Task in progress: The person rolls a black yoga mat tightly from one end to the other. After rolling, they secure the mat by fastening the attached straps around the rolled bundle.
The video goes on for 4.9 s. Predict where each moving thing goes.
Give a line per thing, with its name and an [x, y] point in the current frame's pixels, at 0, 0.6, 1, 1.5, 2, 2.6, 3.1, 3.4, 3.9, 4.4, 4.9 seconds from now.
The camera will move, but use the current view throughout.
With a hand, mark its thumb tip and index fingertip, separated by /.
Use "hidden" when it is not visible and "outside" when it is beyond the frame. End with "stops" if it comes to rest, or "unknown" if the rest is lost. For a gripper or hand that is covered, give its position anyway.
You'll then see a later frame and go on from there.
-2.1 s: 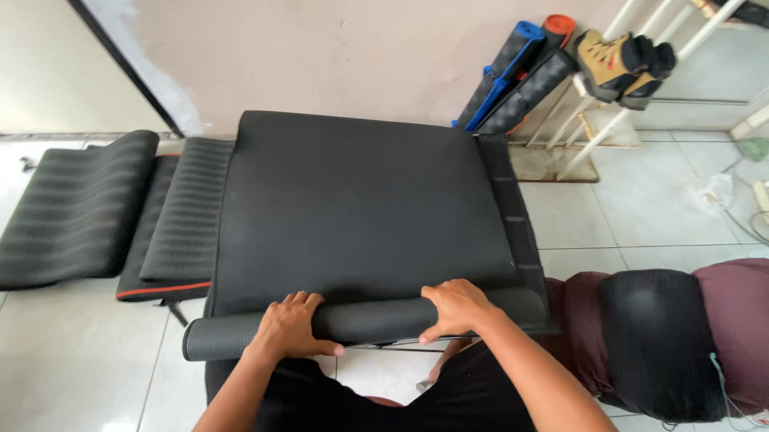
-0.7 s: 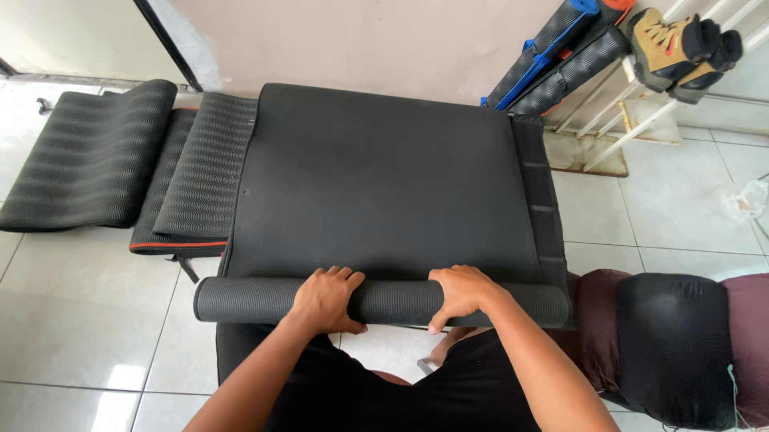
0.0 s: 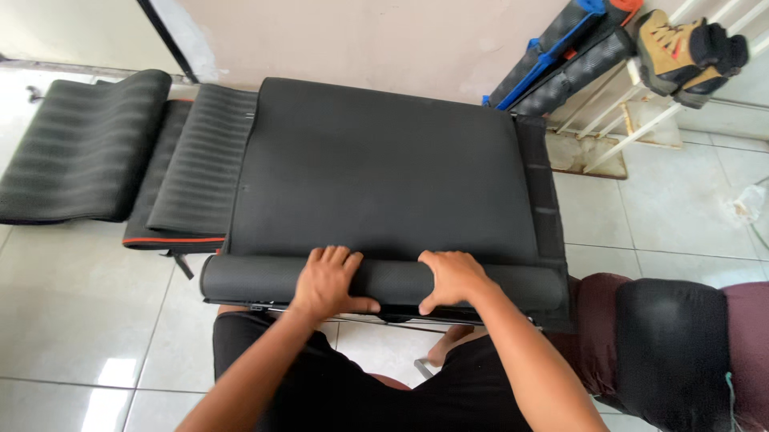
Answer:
black yoga mat with straps: [383, 204] [382, 218] [381, 211] [388, 205] [386, 204] [391, 210] [390, 221] [390, 222] [430, 201] [407, 218] [403, 216]
left hand: [375, 309]/[359, 257] [360, 337]/[358, 288] [372, 322]/[360, 271] [253, 238]/[218, 259] [252, 245]/[219, 261] [249, 252]/[216, 263] [234, 265]/[204, 265] [226, 264]/[198, 263] [290, 238]/[270, 246] [271, 257]/[239, 263] [383, 323]/[382, 263]
right hand: [420, 312]/[421, 266] [423, 344]/[421, 293] [409, 330]/[416, 272] [416, 307]/[415, 258] [520, 262]/[542, 260] [546, 266]/[549, 262] [547, 294]/[547, 289] [552, 293]/[552, 286] [614, 229]/[611, 225] [556, 284]/[562, 288] [549, 274]/[565, 283]

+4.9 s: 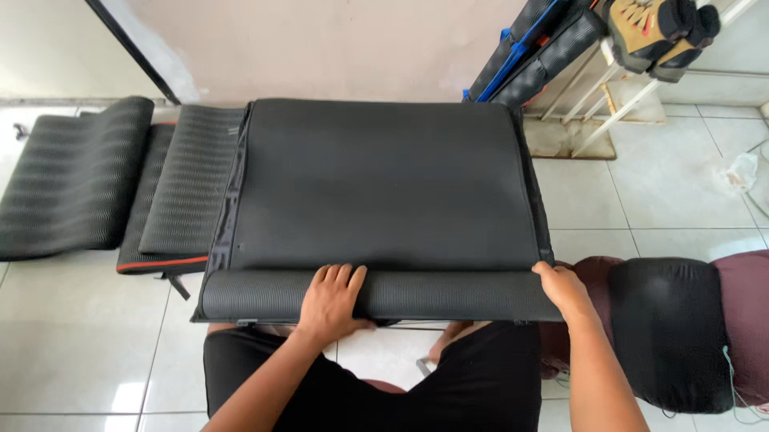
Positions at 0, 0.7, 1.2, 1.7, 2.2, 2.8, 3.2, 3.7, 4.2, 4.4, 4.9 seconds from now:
black yoga mat with straps: [381, 220] [384, 220] [379, 216] [378, 208] [381, 208] [380, 221] [377, 210] [383, 200] [381, 196] [381, 199] [383, 210]
left hand: [369, 328]/[363, 268] [363, 322]/[361, 278] [376, 325]/[368, 269] [370, 315]/[366, 262] [353, 313]/[350, 250] [353, 339]/[351, 288] [363, 309]/[358, 268] [359, 306]/[352, 240] [357, 288]/[349, 233] [356, 290]/[348, 237] [356, 313]/[353, 257]
right hand: [530, 264]/[550, 272] [439, 325]/[446, 276] [441, 325]/[436, 274] [425, 309]/[436, 256] [435, 307]/[435, 255] [443, 340]/[436, 286] [421, 327]/[422, 263] [421, 301]/[419, 248] [432, 295]/[437, 231] [442, 287]/[441, 237] [453, 306]/[447, 260]

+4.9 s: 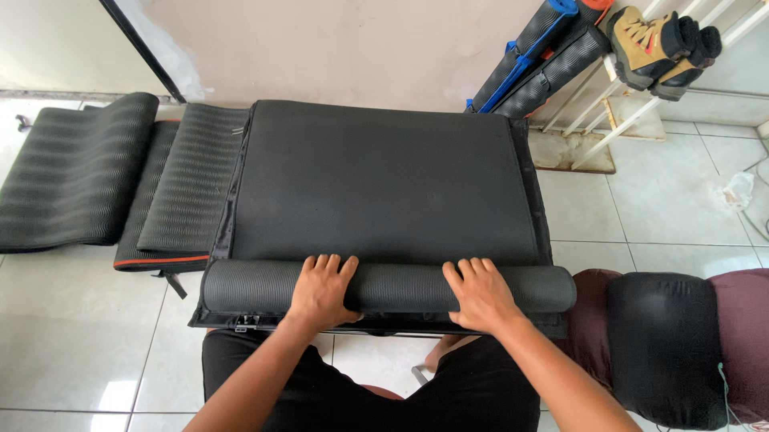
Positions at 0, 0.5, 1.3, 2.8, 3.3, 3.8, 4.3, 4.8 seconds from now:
left hand: [356, 319]/[354, 262] [348, 340]/[346, 285] [349, 342]/[348, 282] [258, 265]/[214, 268] [242, 266]/[214, 265] [205, 279]/[202, 265] [217, 270]/[209, 276] [198, 284]/[204, 298]
right hand: [452, 314]/[447, 268] [454, 340]/[443, 292] [446, 328]/[422, 293] [535, 299]/[539, 278] [530, 273]/[533, 271] [528, 270]/[542, 274] [520, 280]/[522, 276] [517, 288]/[529, 273]

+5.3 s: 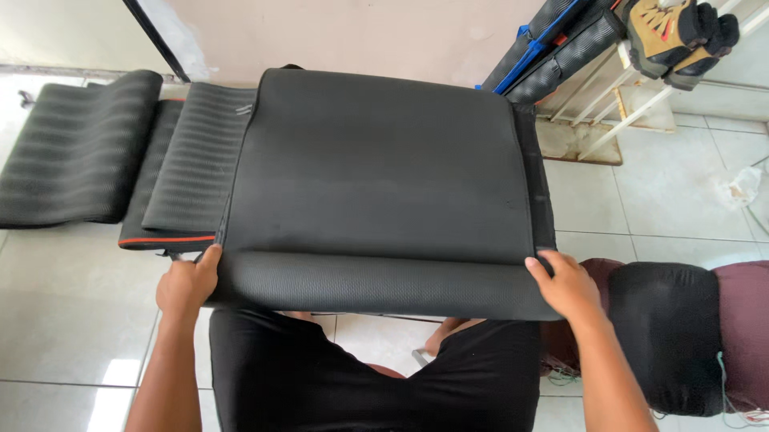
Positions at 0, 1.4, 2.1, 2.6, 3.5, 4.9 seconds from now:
black yoga mat with straps: [380, 202] [376, 202] [391, 204] [390, 203] [384, 204] [385, 184]
left hand: [222, 248]/[199, 275] [311, 309]/[309, 248] [326, 304]/[313, 253] [334, 318]/[335, 252] [348, 302]/[320, 262] [237, 215]/[212, 219]
right hand: [526, 259]/[538, 259] [461, 299]/[461, 245] [476, 340]/[460, 276] [468, 318]/[455, 263] [455, 329]/[432, 268] [421, 290]/[421, 224]

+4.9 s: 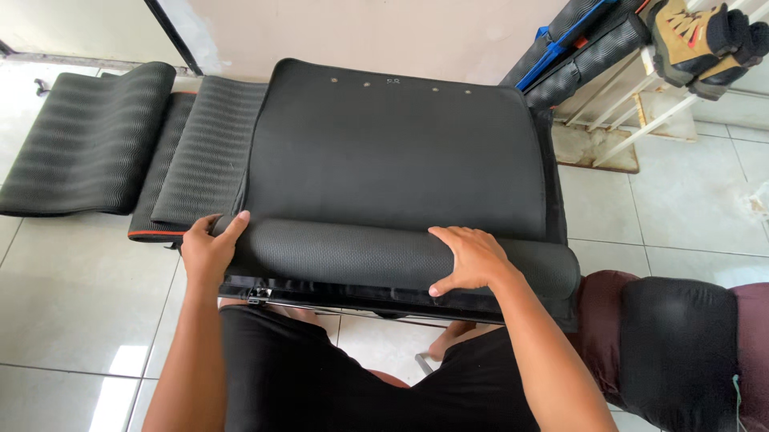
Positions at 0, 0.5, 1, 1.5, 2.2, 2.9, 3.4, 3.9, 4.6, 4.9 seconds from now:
black yoga mat with straps: [396, 190] [395, 190] [398, 197] [400, 211] [398, 218] [393, 216] [390, 218] [385, 258] [388, 204] [385, 199]
left hand: [246, 215]/[221, 218] [247, 217]/[229, 219] [238, 219]/[224, 220] [243, 235]/[227, 245] [227, 247]/[223, 255] [227, 241]/[216, 253] [208, 253]/[206, 275] [199, 298]/[195, 307] [199, 231]/[181, 232] [340, 315]/[343, 236]
right hand: [429, 300]/[432, 232] [555, 253]/[562, 237] [563, 258]/[564, 250] [561, 261]/[562, 264] [553, 267]/[549, 277] [547, 263]/[559, 272] [558, 276]/[574, 287] [553, 331]/[549, 343] [556, 258]/[570, 267] [544, 248]/[564, 253]

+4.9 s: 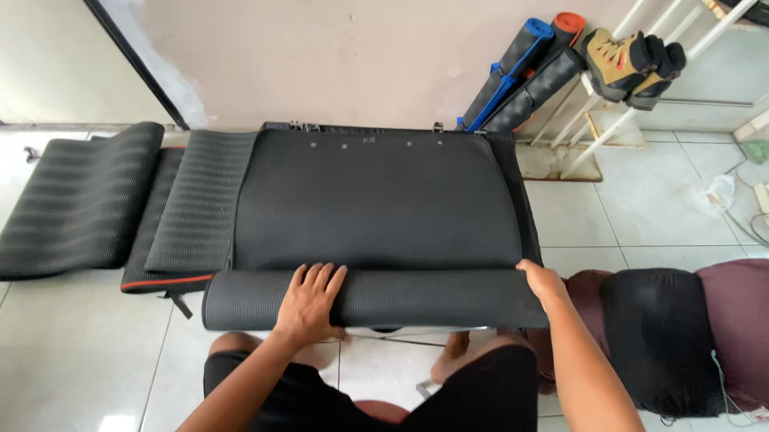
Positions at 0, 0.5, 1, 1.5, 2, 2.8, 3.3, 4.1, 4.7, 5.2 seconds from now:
black yoga mat with straps: [377, 236] [371, 267] [373, 257] [373, 285] [372, 265] [374, 274] [372, 273] [371, 294] [371, 281] [373, 286]
left hand: [345, 341]/[344, 268] [344, 348]/[341, 299] [339, 345]/[343, 278] [333, 356]/[344, 298] [353, 323]/[342, 271] [355, 338]/[360, 283] [364, 315]/[360, 269] [337, 342]/[342, 280] [351, 312]/[341, 258] [340, 323]/[340, 262]
right hand: [516, 267]/[535, 273] [423, 344]/[438, 296] [429, 339]/[425, 280] [438, 352]/[427, 301] [406, 344]/[397, 280] [399, 334]/[406, 282] [405, 335]/[397, 274] [407, 338]/[400, 279] [424, 326]/[415, 268] [426, 326]/[417, 264]

